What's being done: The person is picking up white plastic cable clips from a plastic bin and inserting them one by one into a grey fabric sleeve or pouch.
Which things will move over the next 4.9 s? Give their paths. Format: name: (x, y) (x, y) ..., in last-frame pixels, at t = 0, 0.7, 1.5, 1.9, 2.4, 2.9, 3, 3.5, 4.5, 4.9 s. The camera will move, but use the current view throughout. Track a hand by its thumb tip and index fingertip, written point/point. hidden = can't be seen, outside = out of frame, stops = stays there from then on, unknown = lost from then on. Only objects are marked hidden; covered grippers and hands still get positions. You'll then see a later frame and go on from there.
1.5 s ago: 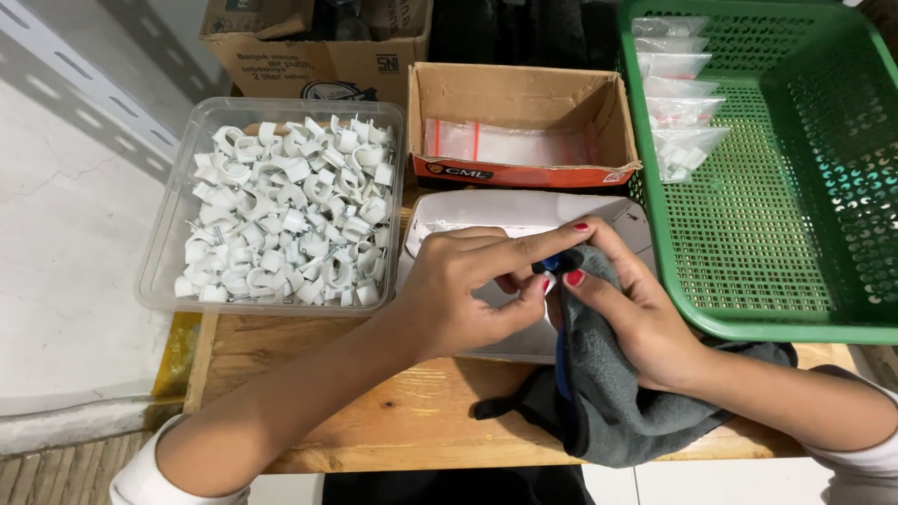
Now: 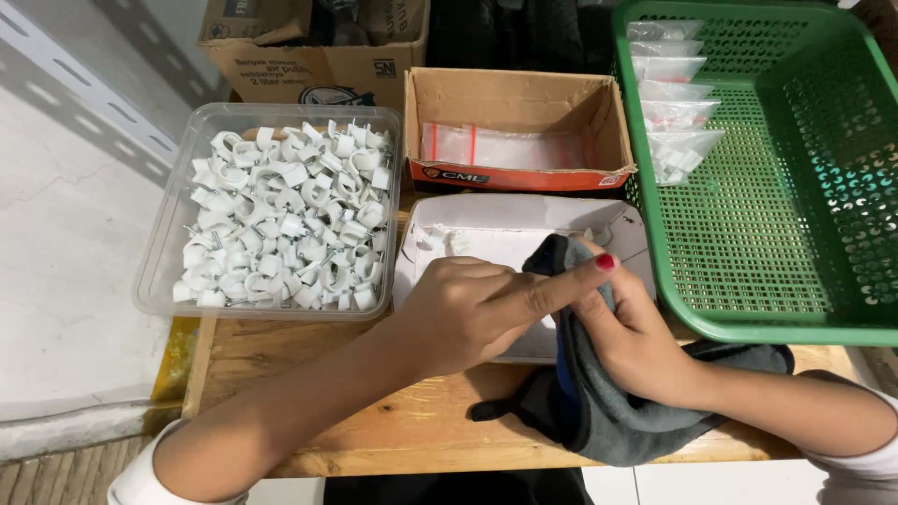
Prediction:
grey and blue cloth: (610, 376) (612, 370) (620, 371) (612, 371) (610, 365) (621, 370) (620, 370) (620, 357) (705, 335) (741, 370)
white plastic cable clip: hidden hidden hidden (574, 285) (565, 261) (578, 287) (576, 283) (520, 204) (471, 238) (457, 248)
left hand: (533, 278)/(590, 278) (533, 259)/(596, 266) (509, 267)/(593, 271) (538, 279)/(579, 257) (556, 286)/(560, 224) (564, 305)/(579, 251) (563, 303)/(576, 251) (511, 224)/(517, 208) (424, 250)/(467, 222) (556, 258)/(575, 270)
right hand: (577, 285)/(561, 240) (578, 265)/(574, 307) (595, 277)/(587, 306) (595, 277)/(580, 304) (584, 288)/(575, 294) (590, 257)/(579, 300) (588, 255)/(577, 298) (614, 229)/(568, 262) (773, 224)/(694, 240) (843, 287)/(768, 327)

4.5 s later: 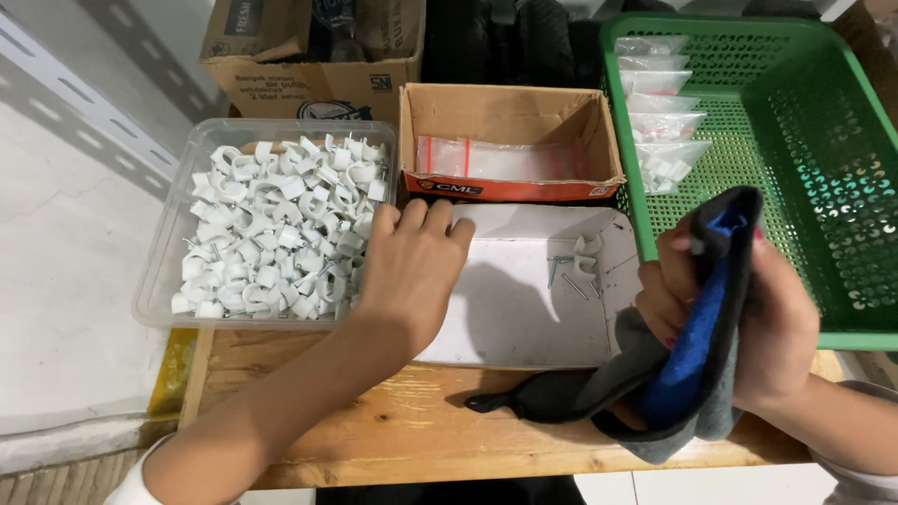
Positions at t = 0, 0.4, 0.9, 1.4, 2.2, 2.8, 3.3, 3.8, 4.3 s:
grey and blue cloth: (688, 344) (718, 378) (679, 381) (635, 366) (620, 359) (621, 354) (620, 347) (621, 345) (607, 373)
white plastic cable clip: (584, 267) (582, 269) (580, 272) (577, 276) (574, 286) (570, 286) (568, 284) (570, 297) hidden
left hand: (417, 262)/(459, 233) (547, 268)/(565, 280) (546, 257)/(568, 273) (569, 294)/(587, 294) (558, 308)/(570, 310) (563, 315)/(592, 299) (562, 313)/(592, 296) (561, 319)/(580, 325) (538, 317)/(565, 310)
right hand: (749, 236)/(674, 252) (809, 297)/(744, 336) (757, 318)/(692, 353) (671, 263)/(608, 286) (619, 236)/(552, 240) (629, 225)/(563, 239) (631, 219)/(574, 220) (635, 216)/(595, 259) (573, 304)/(561, 306)

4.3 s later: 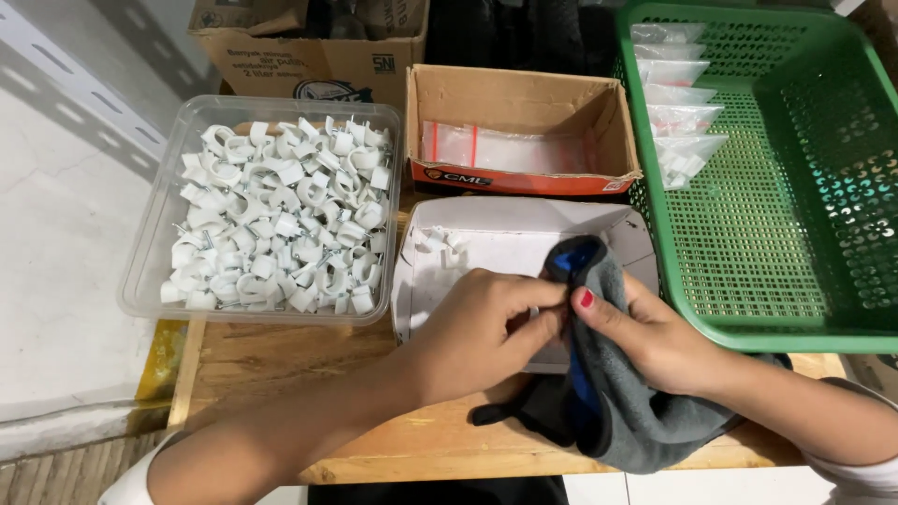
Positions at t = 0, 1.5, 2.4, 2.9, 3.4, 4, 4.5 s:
grey and blue cloth: (617, 372) (622, 372) (630, 352) (628, 352) (626, 353) (627, 355) (622, 362)
white plastic cable clip: hidden hidden (585, 285) (578, 293) (572, 269) (582, 271) (586, 284)
left hand: (553, 315)/(581, 308) (574, 331)/(603, 309) (574, 316)/(602, 307) (572, 315)/(603, 293) (560, 287)/(596, 267) (564, 293)/(596, 278) (567, 304)/(582, 298)
right hand: (584, 300)/(571, 302) (597, 264)/(601, 298) (655, 237)/(574, 237) (652, 244)/(578, 244) (650, 240)/(567, 248) (655, 242)/(586, 269) (628, 275)/(583, 288)

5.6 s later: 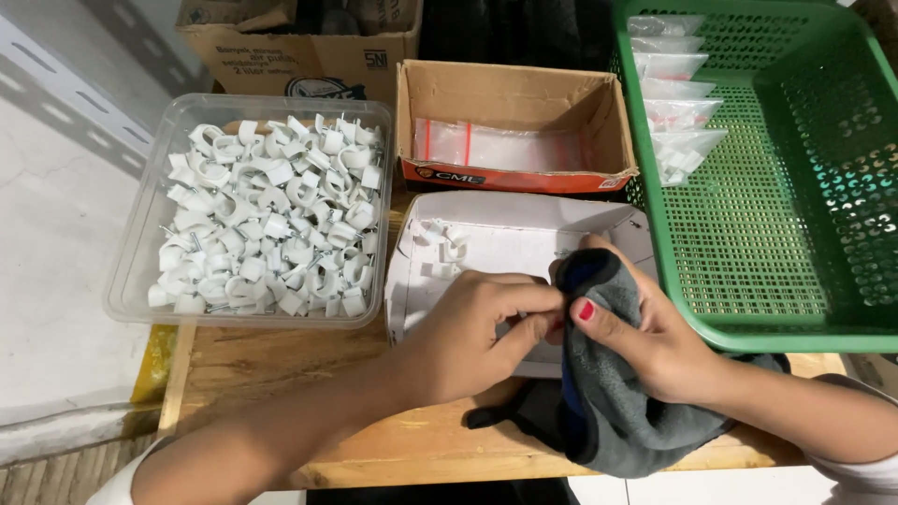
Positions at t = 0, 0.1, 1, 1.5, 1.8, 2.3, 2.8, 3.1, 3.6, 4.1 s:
grey and blue cloth: (620, 376) (618, 373) (618, 374) (622, 358) (622, 358) (624, 358) (621, 357) (625, 372) (620, 390) (618, 387)
white plastic cable clip: hidden hidden hidden (555, 262) (535, 252) (565, 285) (564, 275) (574, 295) stops
left hand: (553, 319)/(551, 334) (559, 325)/(571, 334) (556, 316)/(556, 331) (561, 332)/(566, 293) (524, 287)/(535, 288) (558, 306)/(584, 302) (560, 294)/(594, 271) (566, 321)/(582, 313) (572, 333)/(588, 340) (566, 318)/(584, 344)
right hand: (578, 304)/(576, 278) (591, 283)/(596, 301) (578, 305)/(594, 293) (623, 246)/(580, 265) (622, 246)/(573, 274) (623, 248)/(593, 278) (620, 250)/(589, 257) (631, 315)/(580, 290) (604, 308)/(566, 305) (590, 320)/(551, 279)

